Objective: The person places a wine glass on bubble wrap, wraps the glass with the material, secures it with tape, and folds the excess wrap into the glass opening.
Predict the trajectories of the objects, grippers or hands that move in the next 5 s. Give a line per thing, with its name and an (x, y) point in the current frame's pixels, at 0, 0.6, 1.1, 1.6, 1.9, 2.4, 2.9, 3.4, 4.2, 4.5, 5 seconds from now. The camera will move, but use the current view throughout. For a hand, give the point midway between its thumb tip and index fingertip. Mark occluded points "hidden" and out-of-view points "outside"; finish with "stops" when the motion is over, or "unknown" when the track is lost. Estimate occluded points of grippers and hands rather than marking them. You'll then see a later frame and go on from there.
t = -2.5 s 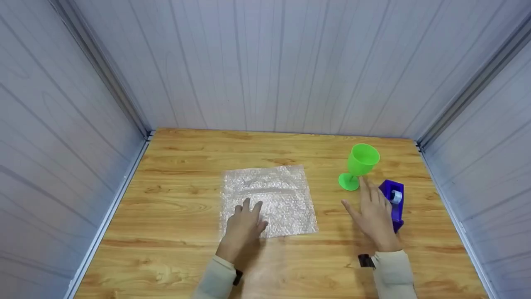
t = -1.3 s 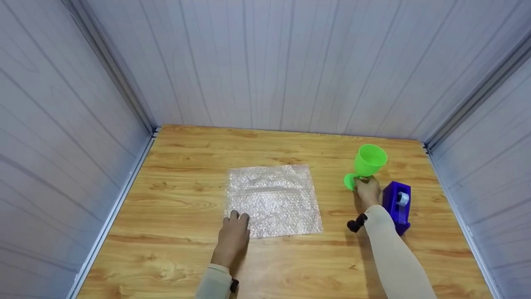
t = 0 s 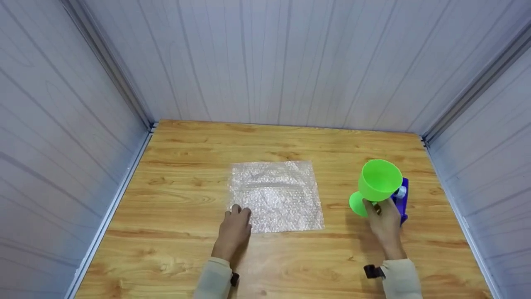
green plastic wine glass: (376, 188) (340, 180) (326, 180) (289, 182) (266, 185) (248, 188) (246, 189) (248, 188) stops
left hand: (247, 218) (246, 218) (254, 220) (248, 216) (236, 213) (231, 214) (231, 211) (237, 187) (241, 183) (243, 183) (246, 183)
right hand: (364, 198) (332, 194) (320, 198) (286, 202) (263, 206) (245, 209) (242, 209) (243, 210) (254, 196) (254, 188) (252, 188)

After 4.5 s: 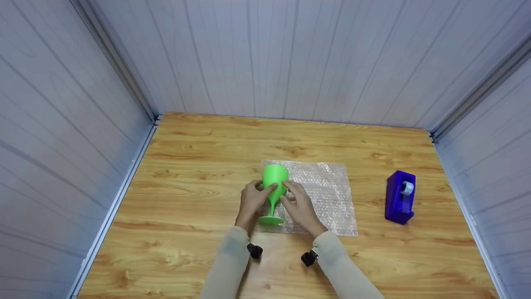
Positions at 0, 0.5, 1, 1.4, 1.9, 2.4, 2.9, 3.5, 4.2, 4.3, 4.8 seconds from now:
green plastic wine glass: (275, 187) (277, 187) (280, 187) (283, 188) (285, 189) (289, 190) (293, 190) (296, 190) (298, 189) stops
left hand: (267, 181) (270, 181) (272, 181) (274, 179) (272, 179) (278, 180) (285, 180) (290, 180) stops
right hand: (279, 188) (277, 187) (283, 188) (287, 187) (290, 188) (294, 189) (298, 189) (300, 190) (299, 186) (299, 187) (305, 187)

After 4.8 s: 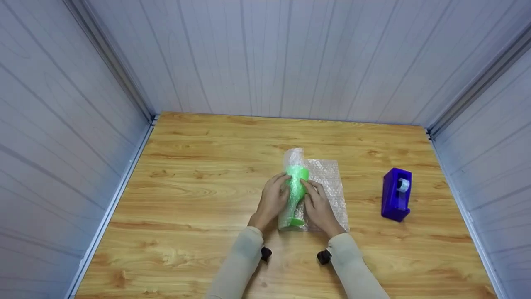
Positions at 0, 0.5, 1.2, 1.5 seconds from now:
left hand: (288, 179) (290, 179) (296, 180) (298, 180)

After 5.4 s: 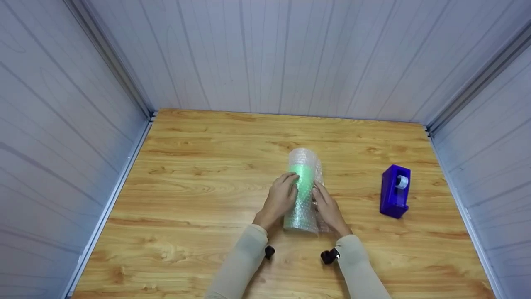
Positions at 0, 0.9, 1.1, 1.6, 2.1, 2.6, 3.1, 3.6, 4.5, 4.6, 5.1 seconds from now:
green plastic wine glass: (304, 188) (306, 188) (306, 188) (309, 188) (310, 189) (310, 188) (310, 189) (310, 190) (309, 199) stops
clear bubble wrap sheet: (304, 190) (305, 190) (305, 190) (308, 191) (309, 191) (309, 191) (309, 191) (309, 193) (309, 202) stops
left hand: (295, 178) (299, 179) (302, 180) (308, 182) (309, 182) (309, 182) (309, 182) (304, 183) (303, 188) (303, 188) (308, 187)

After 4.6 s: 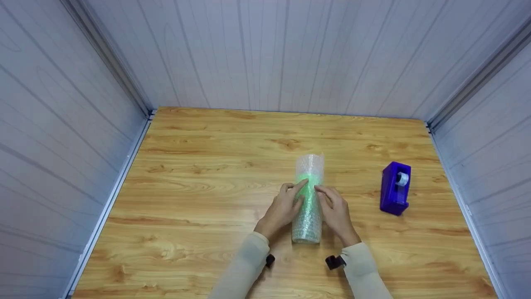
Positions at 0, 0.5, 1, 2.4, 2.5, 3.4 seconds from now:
right hand: (314, 188) (319, 185) (311, 188) (377, 182) (389, 184) (401, 197)

